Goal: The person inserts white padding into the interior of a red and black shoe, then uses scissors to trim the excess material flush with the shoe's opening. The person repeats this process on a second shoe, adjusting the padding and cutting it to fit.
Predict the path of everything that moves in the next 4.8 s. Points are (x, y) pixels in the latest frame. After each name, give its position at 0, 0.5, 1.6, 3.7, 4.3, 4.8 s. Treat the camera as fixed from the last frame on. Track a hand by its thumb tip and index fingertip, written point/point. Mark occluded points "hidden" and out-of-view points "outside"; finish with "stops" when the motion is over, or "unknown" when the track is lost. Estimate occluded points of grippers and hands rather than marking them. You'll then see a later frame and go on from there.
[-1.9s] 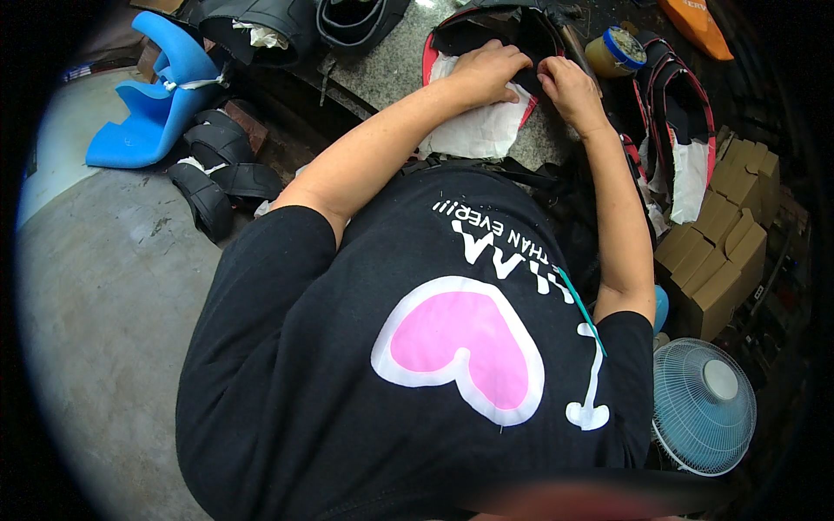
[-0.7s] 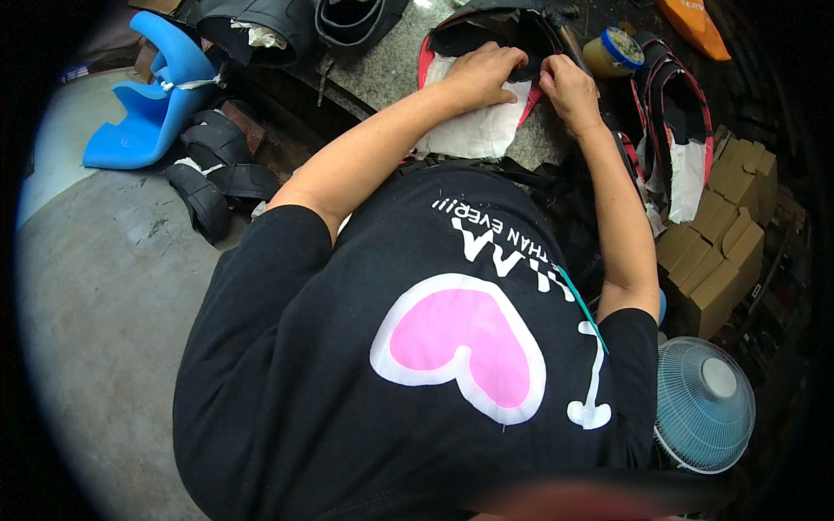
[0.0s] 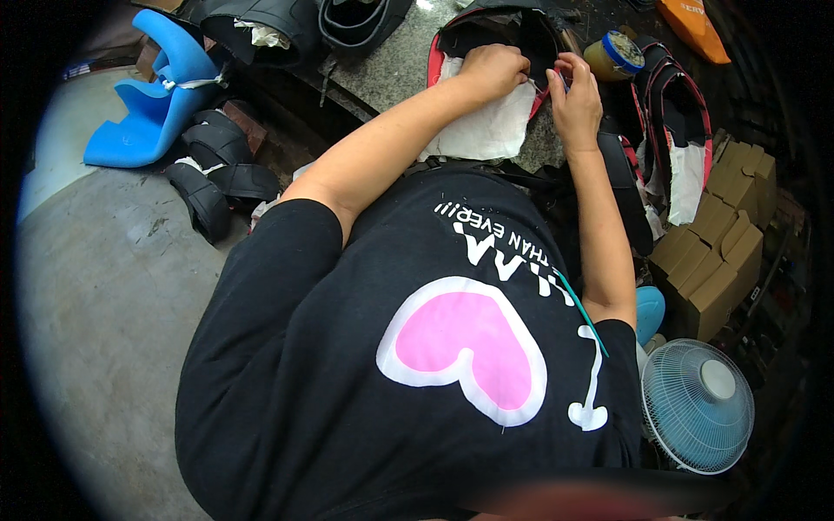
left hand: (524, 78)/(524, 72) (524, 64)/(520, 58) (527, 64)/(523, 58) (530, 82)/(517, 71) (519, 77)/(513, 74) (503, 74)/(515, 67)
right hand: (545, 72)/(556, 62) (528, 98)/(543, 87) (522, 89)/(525, 76) (545, 76)/(544, 60) (534, 78)/(548, 63) (529, 84)/(544, 68)

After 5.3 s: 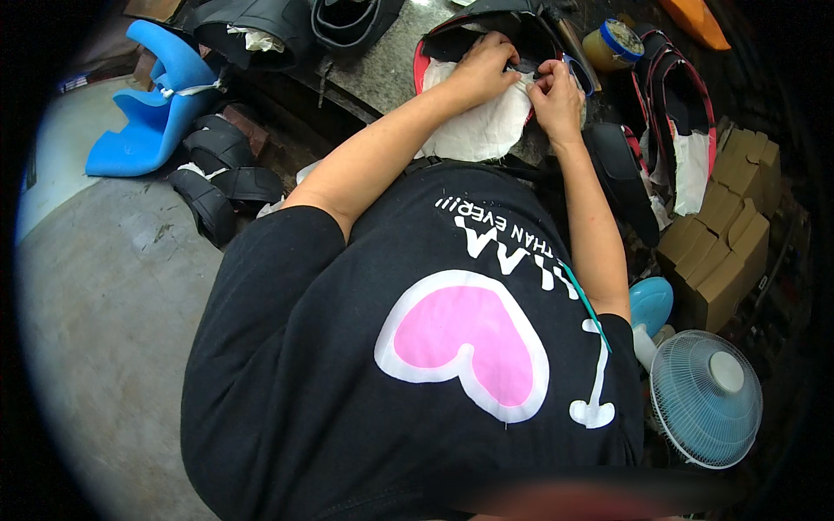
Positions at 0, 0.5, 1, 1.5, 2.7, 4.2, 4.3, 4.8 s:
left hand: (516, 78)/(514, 58) (508, 115)/(512, 90) (503, 119)/(513, 107) (508, 120)/(519, 104) (523, 67)/(522, 60) (503, 92)/(509, 85) (500, 93)/(508, 85) (496, 94)/(508, 84)
right hand: (532, 82)/(543, 68) (536, 84)/(545, 69) (546, 73)/(553, 55) (539, 68)/(541, 60) (526, 115)/(523, 100) (547, 111)/(533, 86) (543, 108)/(531, 83) (536, 121)/(524, 96)

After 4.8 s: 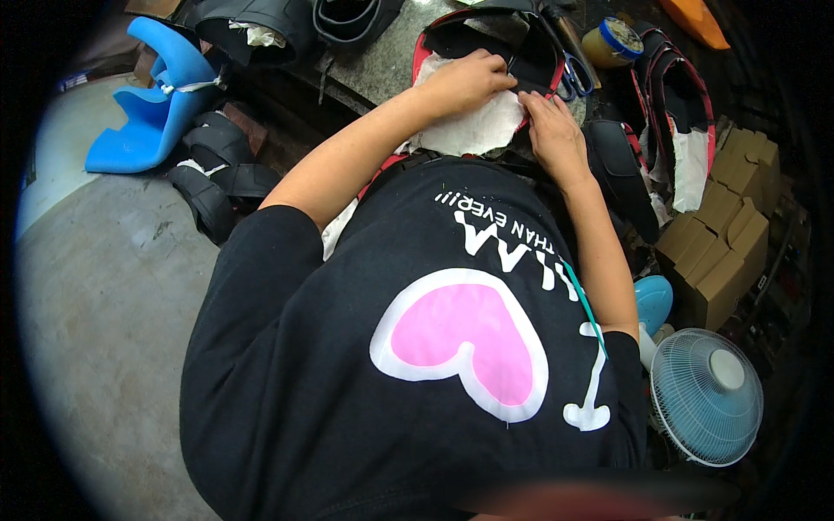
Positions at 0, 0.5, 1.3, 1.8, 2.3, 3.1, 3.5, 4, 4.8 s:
red and black shoe upper with white lining: (486, 76) (489, 74) (489, 75) (488, 74) (504, 63) (515, 51) (513, 51) stops
left hand: (496, 91)/(508, 81) (511, 106)/(517, 84) (506, 68)/(508, 59) (512, 61)/(509, 54) (474, 71)/(479, 47) (466, 69)/(471, 51) (460, 46)/(459, 41) (468, 43)/(468, 38) (470, 49)/(479, 31)
right hand: (536, 118)/(524, 93) (537, 76)/(575, 55) (530, 81)/(571, 51) (528, 81)/(571, 51) (543, 60)/(581, 35) (494, 86)/(497, 69) (490, 86)/(492, 76) (489, 79)/(495, 72) (482, 63)/(485, 60)

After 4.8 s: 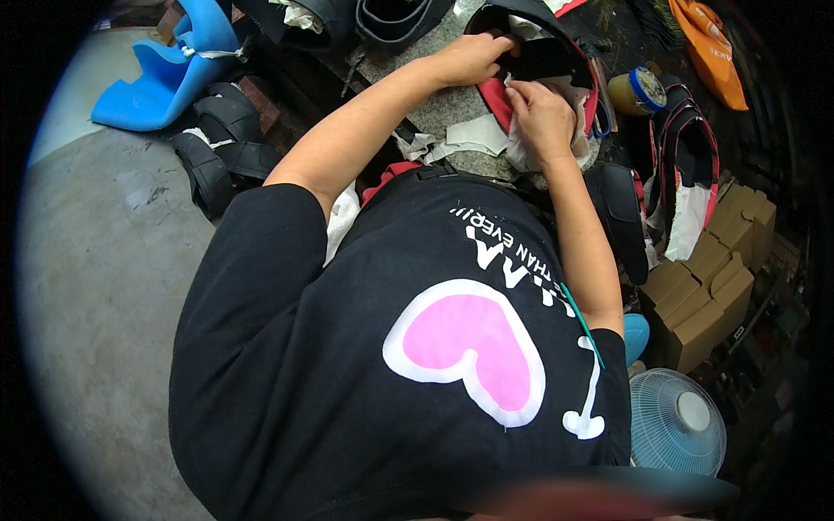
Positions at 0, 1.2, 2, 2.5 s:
left hand: (499, 70)/(512, 55) (494, 69)/(491, 59) (499, 72)/(503, 65) (484, 82)/(493, 81)
right hand: (510, 88)/(513, 85) (505, 113)/(503, 99) (503, 111)/(501, 95) (514, 100)/(510, 87)

